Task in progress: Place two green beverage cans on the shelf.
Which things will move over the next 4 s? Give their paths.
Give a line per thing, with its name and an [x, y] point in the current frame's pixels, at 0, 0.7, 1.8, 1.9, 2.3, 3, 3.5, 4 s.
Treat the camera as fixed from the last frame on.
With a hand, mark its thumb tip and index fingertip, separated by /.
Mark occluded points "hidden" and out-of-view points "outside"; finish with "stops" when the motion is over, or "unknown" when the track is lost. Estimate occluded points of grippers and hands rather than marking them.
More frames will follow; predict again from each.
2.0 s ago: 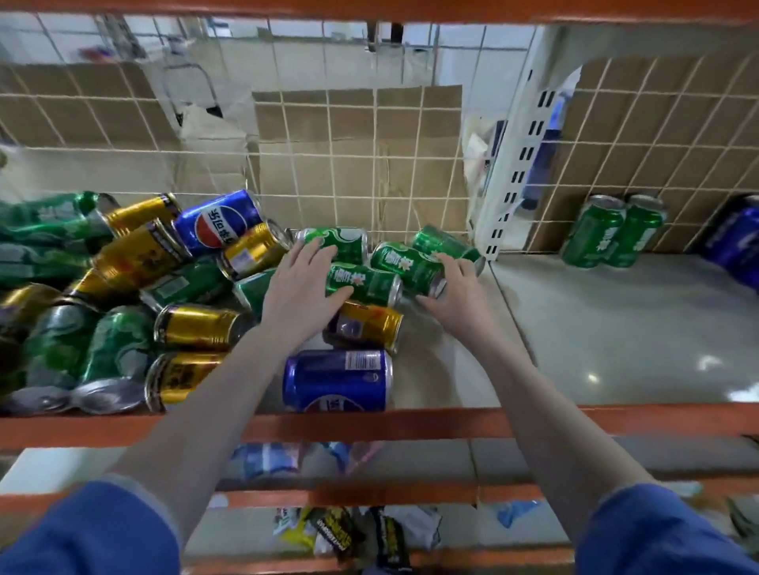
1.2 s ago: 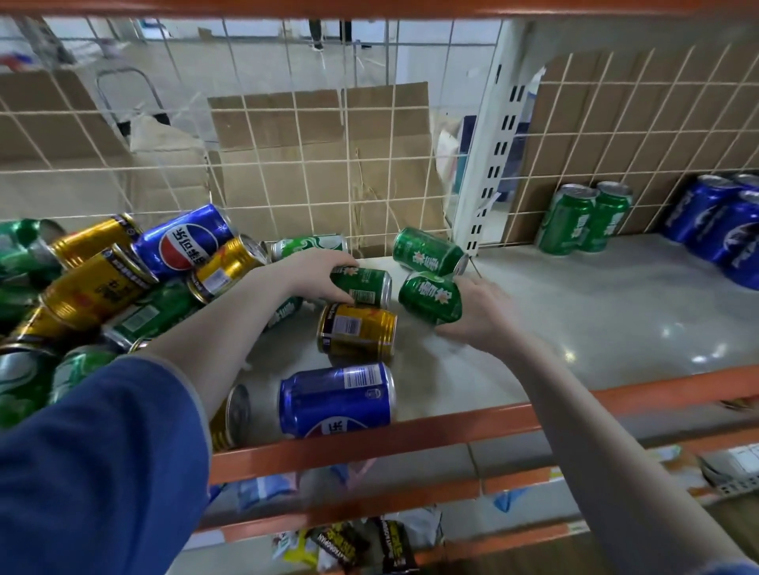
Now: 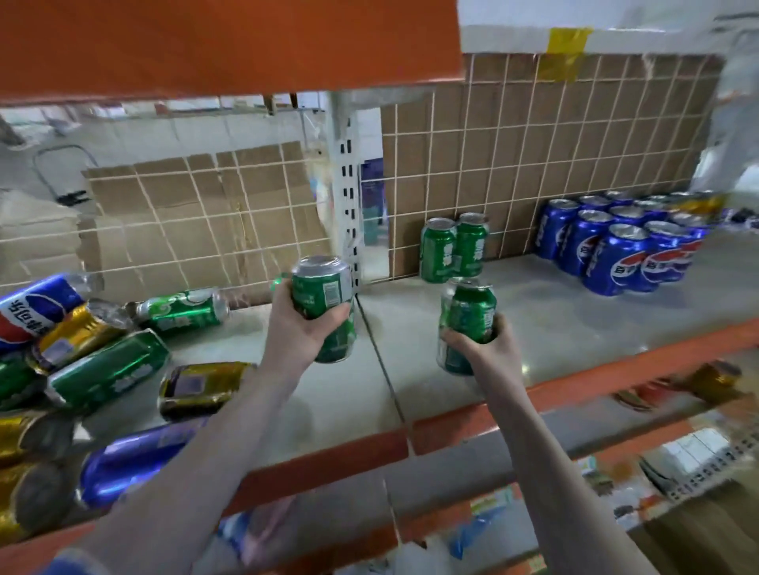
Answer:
green Sprite can: [467, 326] [557, 271] [512, 244] [508, 244] [502, 241] stops
green Sprite can: [323, 308] [466, 294] [466, 270] [462, 271] [458, 280] [490, 278] [497, 289] [567, 232]
left hand: [347, 308]/[319, 281] [492, 294]/[456, 273] [492, 274]/[458, 249] [490, 276]/[456, 249] [480, 287]/[454, 258] [507, 292]/[486, 261] [505, 310]/[485, 273] [562, 234]/[573, 204]
right hand: [443, 336]/[465, 316] [545, 286]/[558, 256] [503, 226]/[492, 213] [499, 225]/[494, 215] [492, 223]/[493, 215] [564, 312]/[559, 300] [578, 314]/[571, 313] [586, 320]/[580, 327]

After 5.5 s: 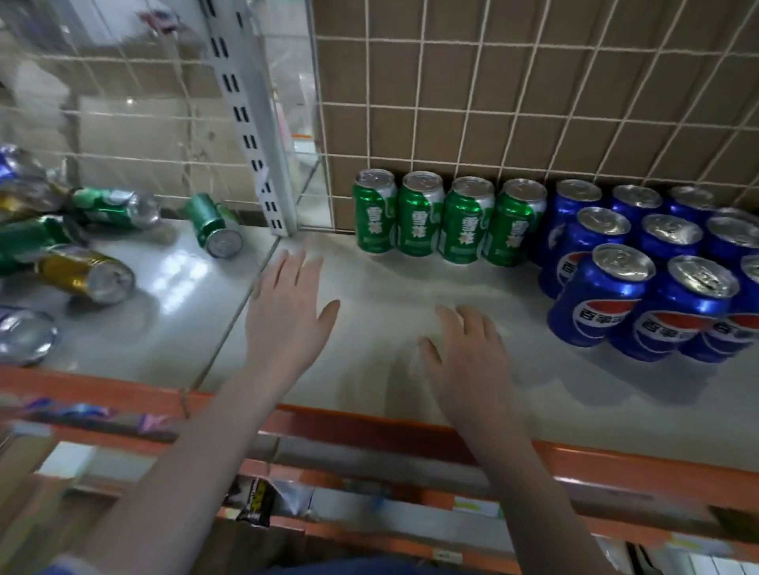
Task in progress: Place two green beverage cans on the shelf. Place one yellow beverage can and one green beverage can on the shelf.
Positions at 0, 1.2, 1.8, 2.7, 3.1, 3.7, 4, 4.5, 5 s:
green Sprite can: [212, 225] [212, 225] [216, 224] [266, 316] [447, 318] [386, 246] [383, 238] stops
gold beverage can: [87, 274] [87, 274] [120, 263] [120, 251] [285, 288] [296, 301] [302, 304] [297, 309] [335, 312]
left hand: [332, 301]/[313, 260] [53, 271]/[34, 220] [115, 292]/[144, 234] [148, 258]/[126, 211] [321, 296]/[281, 249] [327, 316]/[292, 262] [330, 324]/[299, 267] [327, 329]/[300, 272] [367, 335]/[334, 280]
right hand: [426, 341]/[442, 315] [178, 292]/[209, 267] [208, 254]/[247, 216] [244, 280]/[294, 259] [434, 288]/[457, 256] [383, 235]/[382, 218] [379, 225]/[370, 204] [374, 224]/[366, 191] [463, 315]/[481, 281]

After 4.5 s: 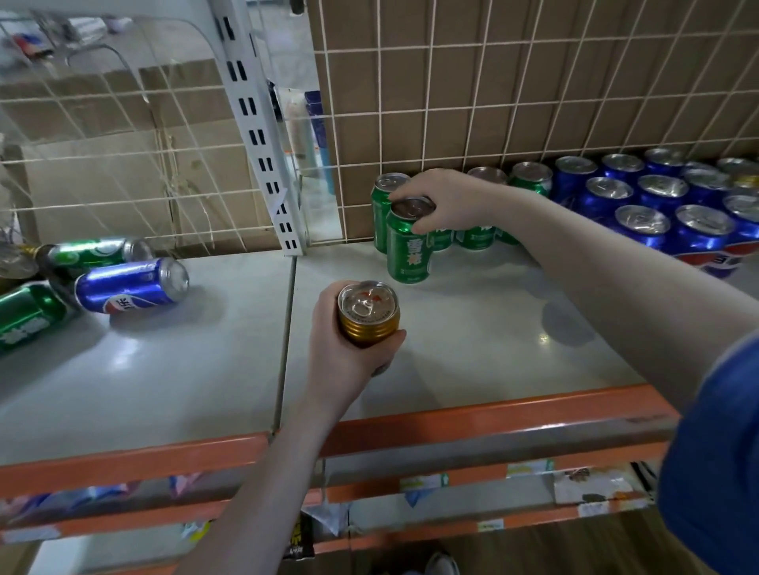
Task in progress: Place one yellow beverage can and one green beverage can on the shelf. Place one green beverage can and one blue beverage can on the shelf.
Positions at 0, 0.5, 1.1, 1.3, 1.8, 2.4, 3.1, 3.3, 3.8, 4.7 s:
gold beverage can: [369, 324] [405, 318] outside outside outside outside outside stops
blue Pepsi can: [130, 286] [130, 286] [130, 286] [130, 286] [130, 286] [130, 286] [130, 286] [130, 286] [130, 286] [93, 295]
left hand: [407, 336]/[369, 287] [446, 332]/[399, 287] outside outside outside outside outside [724, 302]/[695, 259] [353, 416]/[301, 383] [8, 340]/outside
right hand: [409, 227]/[388, 196] [522, 294]/[528, 260] outside outside outside outside outside outside [501, 395]/[514, 355] [138, 308]/[162, 249]

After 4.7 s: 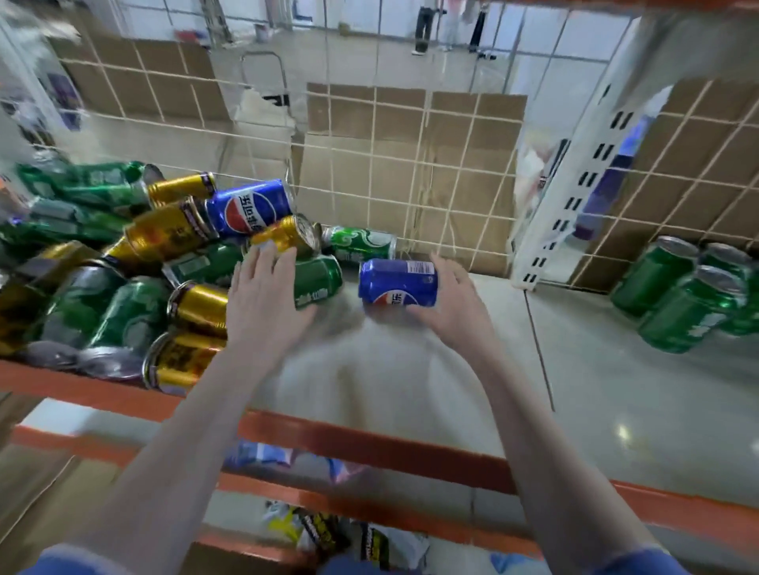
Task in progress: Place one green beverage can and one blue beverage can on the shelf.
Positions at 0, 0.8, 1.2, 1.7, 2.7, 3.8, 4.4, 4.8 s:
blue Pepsi can: [398, 283] [388, 298] [408, 314] [404, 317] outside outside outside outside
green Sprite can: [308, 281] [310, 275] [323, 283] [317, 270] [743, 398] outside [756, 321] outside
left hand: [313, 303]/[288, 248] [311, 297]/[308, 267] [339, 311]/[325, 267] [346, 289]/[333, 241] [745, 421]/[715, 338] outside outside outside
right hand: [408, 303]/[436, 253] [415, 327]/[453, 283] [433, 317]/[471, 267] [410, 325]/[461, 297] outside outside outside outside

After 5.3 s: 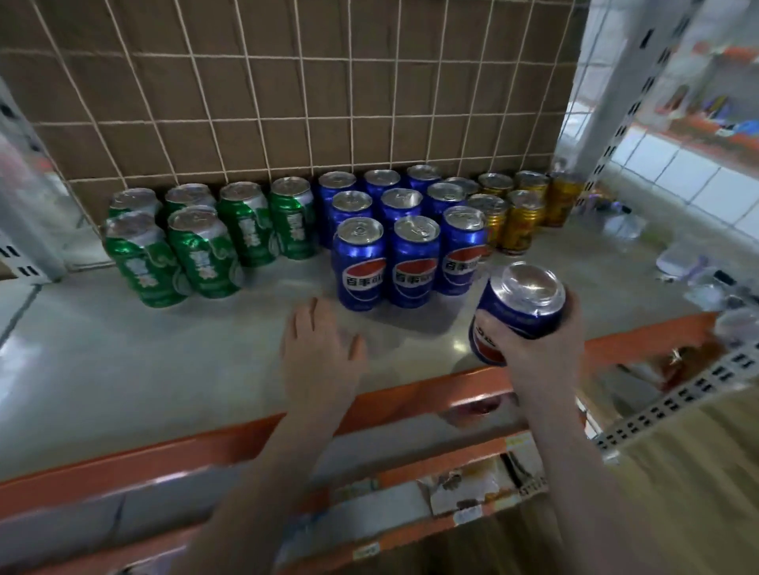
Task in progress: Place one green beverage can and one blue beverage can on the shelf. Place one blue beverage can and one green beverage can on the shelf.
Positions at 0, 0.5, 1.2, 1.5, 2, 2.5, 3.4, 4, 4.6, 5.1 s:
blue Pepsi can: [517, 313] [521, 276] [512, 278] [512, 280] [498, 291] [436, 315] [421, 311] [370, 309] [371, 303] [373, 295]
left hand: [357, 335]/[321, 296] [422, 328]/[385, 314] [414, 286]/[386, 309] [416, 282]/[387, 308] [366, 340]/[334, 340] [305, 371]/[276, 351] [348, 258]/[349, 204] [283, 240]/[310, 218] [263, 270]/[268, 232] [170, 378]/[123, 337]
right hand: [478, 316]/[539, 276] [501, 284]/[534, 241] [498, 311]/[514, 265] [503, 313]/[518, 266] [499, 335]/[509, 272] [444, 349]/[441, 280] [405, 305]/[413, 262] [351, 297]/[365, 264] [363, 287]/[348, 254] [302, 337]/[301, 288]

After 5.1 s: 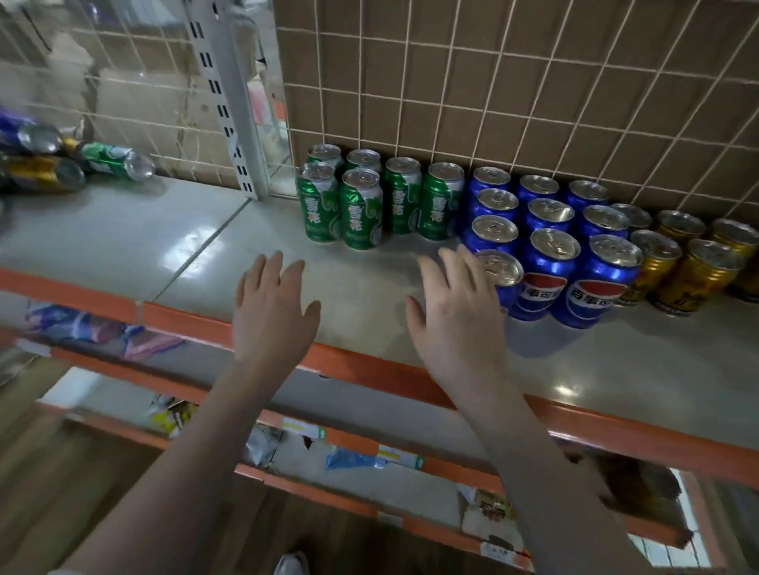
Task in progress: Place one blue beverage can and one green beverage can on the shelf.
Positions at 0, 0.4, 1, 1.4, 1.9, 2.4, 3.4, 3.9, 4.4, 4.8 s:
blue Pepsi can: [24, 133] [24, 133] [24, 133] [24, 133] [29, 133] [40, 124] [131, 212] [281, 234] [289, 230] [287, 227]
green Sprite can: [116, 161] [116, 161] [116, 161] [116, 161] [123, 162] [131, 178] [189, 263] [384, 269] [395, 265] [376, 236]
left hand: [312, 296]/[294, 255] [145, 278]/[125, 242] [7, 200]/outside [12, 156]/outside [25, 146]/[33, 106] [43, 147]/[46, 110] [139, 234]/[133, 186] [299, 262]/[278, 213] [297, 253]/[296, 209] [287, 248]/[298, 209]
right hand: [415, 305]/[430, 266] [248, 305]/[273, 273] [108, 226]/[135, 199] [113, 181]/[129, 153] [129, 178]/[136, 143] [120, 194]/[152, 165] [190, 255]/[226, 224] [365, 264]/[410, 219] [359, 284]/[403, 253] [363, 239]/[404, 203]

